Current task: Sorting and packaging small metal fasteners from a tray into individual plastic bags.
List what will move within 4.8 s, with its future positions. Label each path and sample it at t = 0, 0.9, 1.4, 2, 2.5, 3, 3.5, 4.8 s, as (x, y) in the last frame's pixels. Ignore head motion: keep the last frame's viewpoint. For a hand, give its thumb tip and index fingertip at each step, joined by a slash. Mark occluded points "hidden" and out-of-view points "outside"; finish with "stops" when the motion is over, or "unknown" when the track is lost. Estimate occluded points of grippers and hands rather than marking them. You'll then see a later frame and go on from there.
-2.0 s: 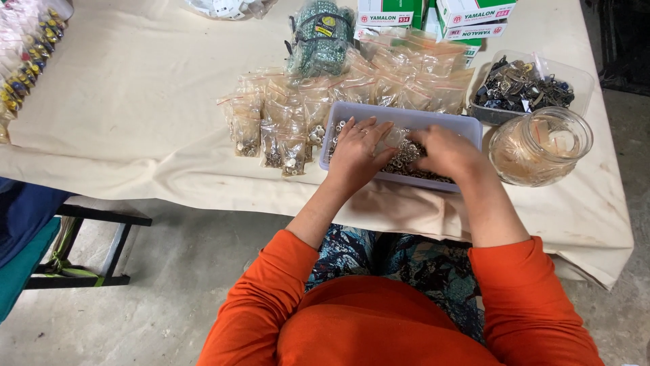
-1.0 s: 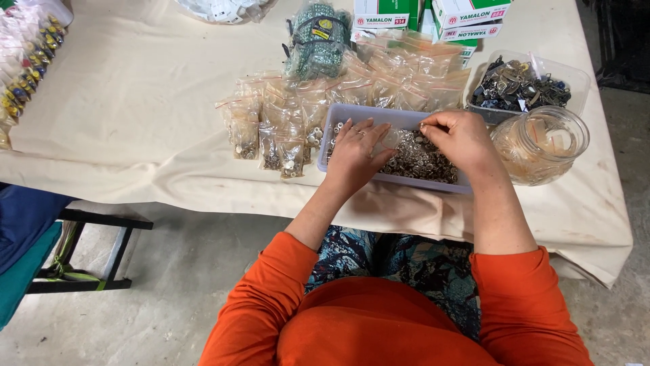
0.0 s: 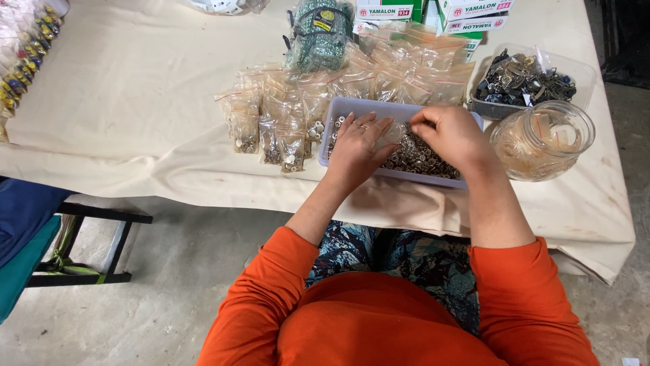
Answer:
right hand: (417, 131)/(410, 126) (429, 126)/(419, 121) (408, 122)/(398, 122) (413, 167)/(411, 151) (427, 137)/(423, 129) (412, 126)/(405, 121) (405, 125)/(399, 119) (409, 124)/(406, 120)

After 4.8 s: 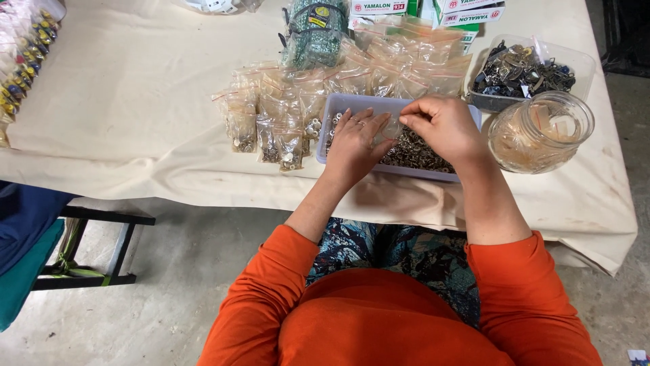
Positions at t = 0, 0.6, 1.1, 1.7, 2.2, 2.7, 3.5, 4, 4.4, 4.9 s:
small clear zip bag: (388, 129) (387, 129) (388, 129) (388, 129) (388, 129) (387, 130) (388, 130) (385, 131) (380, 138) (212, 127)
left hand: (392, 143)/(386, 115) (391, 142)/(386, 115) (392, 142)/(386, 115) (393, 143)/(386, 114) (392, 142)/(387, 115) (393, 143)/(387, 115) (394, 143)/(387, 114) (391, 144)/(388, 115) (397, 152)/(389, 117) (220, 140)/(219, 134)
right hand: (406, 118)/(402, 114) (409, 138)/(403, 126) (422, 125)/(416, 121) (404, 117)/(396, 114) (414, 149)/(412, 145) (420, 141)/(415, 139) (399, 125)/(397, 115) (403, 137)/(396, 133) (390, 131)/(391, 126) (456, 194)/(457, 170)

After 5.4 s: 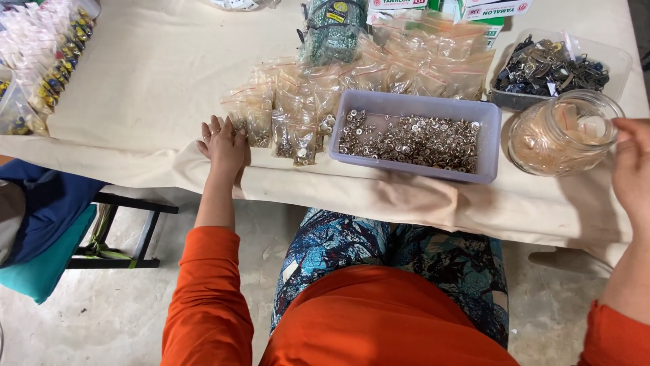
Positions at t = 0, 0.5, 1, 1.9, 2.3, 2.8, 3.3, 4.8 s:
small clear zip bag: hidden hidden hidden hidden hidden (600, 106) (447, 157) (415, 170)
left hand: (240, 132)/(230, 118) (244, 133)/(210, 112) (295, 152)/(274, 117) (374, 186)/(373, 144) (385, 201)/(388, 161) (401, 195)/(408, 159) (438, 166)/(439, 162) (419, 172)/(431, 155)
right hand: (613, 137)/(601, 126) (568, 139)/(563, 110) (543, 134)/(544, 141) (583, 128)/(566, 118) (545, 131)/(545, 147) (608, 100)/(612, 93) (477, 158)/(463, 148) (423, 175)/(419, 166)

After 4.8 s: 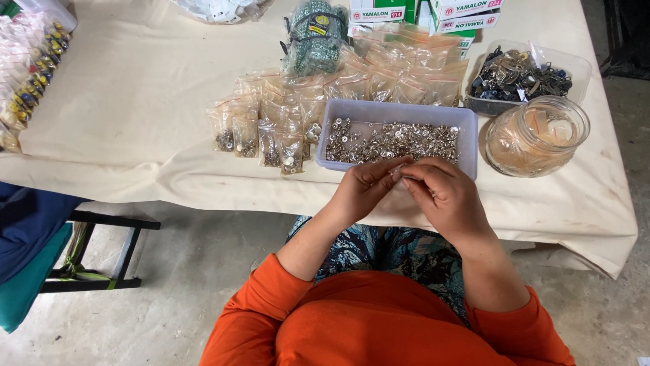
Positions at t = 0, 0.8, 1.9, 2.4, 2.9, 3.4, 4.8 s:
small clear zip bag: (399, 174) (392, 206) (379, 213) (367, 159) (370, 131) (375, 134) (376, 134)
left hand: (403, 175)/(413, 158) (391, 210)/(407, 194) (392, 235)/(402, 217) (379, 183)/(380, 147) (385, 145)/(375, 115) (386, 147)/(380, 116) (387, 149)/(380, 120)
right hand: (407, 178)/(403, 169) (389, 211)/(392, 209) (386, 243)/(382, 226) (403, 145)/(395, 127) (408, 154)/(410, 148) (418, 118)/(415, 109) (413, 162)/(416, 145)

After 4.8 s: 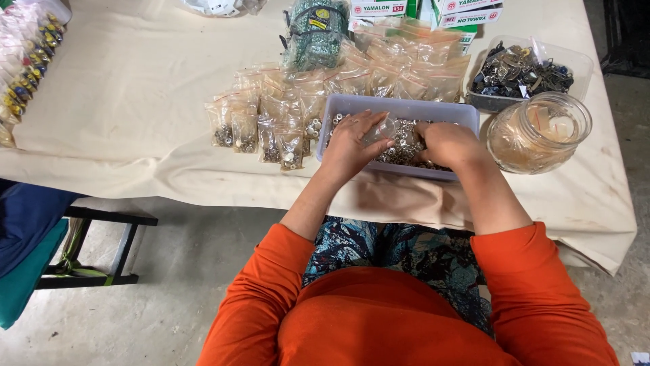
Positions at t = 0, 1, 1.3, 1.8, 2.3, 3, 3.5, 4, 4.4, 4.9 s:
right hand: (416, 159)/(419, 142) (406, 116)/(397, 113) (402, 152)/(402, 133) (417, 131)/(409, 130) (406, 121)/(399, 114) (407, 127)/(403, 122) (418, 141)/(414, 140) (400, 121)/(397, 116) (410, 124)/(404, 118) (418, 141)/(419, 143)

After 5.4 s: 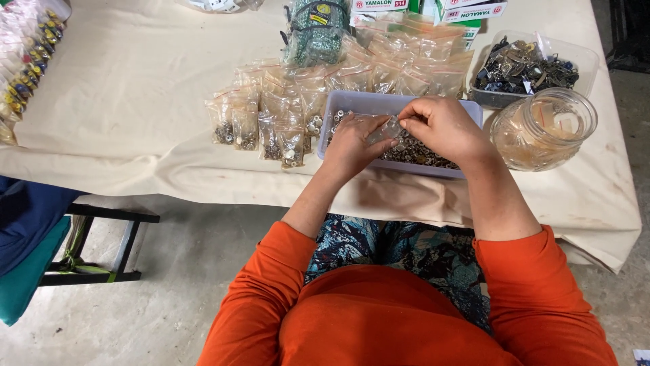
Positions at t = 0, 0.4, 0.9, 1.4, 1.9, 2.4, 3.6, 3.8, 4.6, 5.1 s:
right hand: (408, 126)/(405, 124) (421, 159)/(417, 142) (425, 120)/(420, 117) (406, 124)/(398, 113) (413, 146)/(410, 134) (430, 123)/(425, 119) (403, 118)/(395, 116) (417, 139)/(411, 132) (407, 117)/(402, 115) (403, 119)/(397, 117)

